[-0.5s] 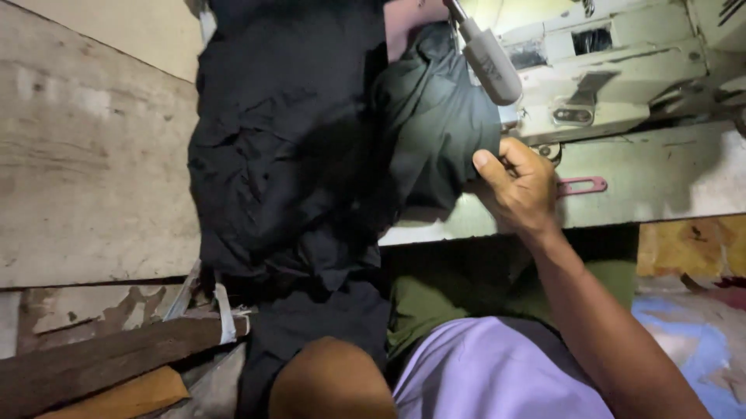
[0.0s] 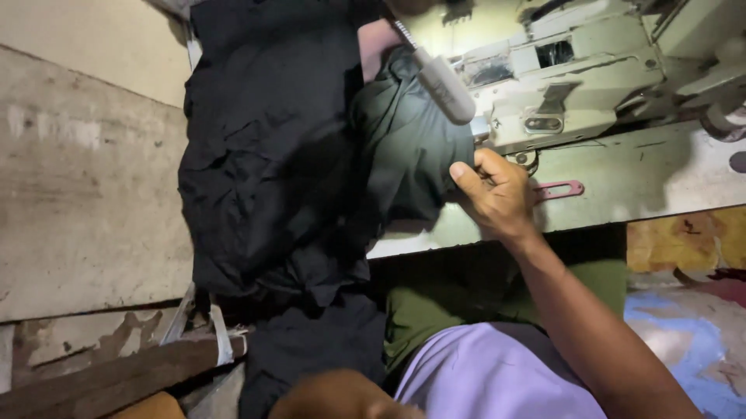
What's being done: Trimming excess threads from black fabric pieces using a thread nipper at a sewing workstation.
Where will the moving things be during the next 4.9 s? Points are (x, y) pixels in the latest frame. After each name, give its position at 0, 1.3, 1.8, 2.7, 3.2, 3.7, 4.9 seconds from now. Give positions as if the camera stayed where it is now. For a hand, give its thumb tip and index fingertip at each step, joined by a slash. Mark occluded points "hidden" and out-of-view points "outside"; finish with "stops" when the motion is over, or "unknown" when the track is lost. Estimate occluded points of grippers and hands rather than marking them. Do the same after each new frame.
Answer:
black fabric garment piece: (408, 145) (381, 178) (411, 166) (417, 181) (411, 164) (401, 158) (401, 147)
left hand: (486, 376)/(450, 362) (300, 130)/(299, 125) (354, 186)/(356, 186) (363, 209)/(361, 205) (355, 162)/(350, 164) (343, 158)/(348, 160) (336, 75)/(343, 89)
right hand: (463, 165)/(467, 179) (454, 204)/(445, 218) (488, 213)/(487, 237) (478, 205)/(492, 236) (468, 164)/(482, 198) (470, 159)/(472, 193) (488, 161)/(499, 197)

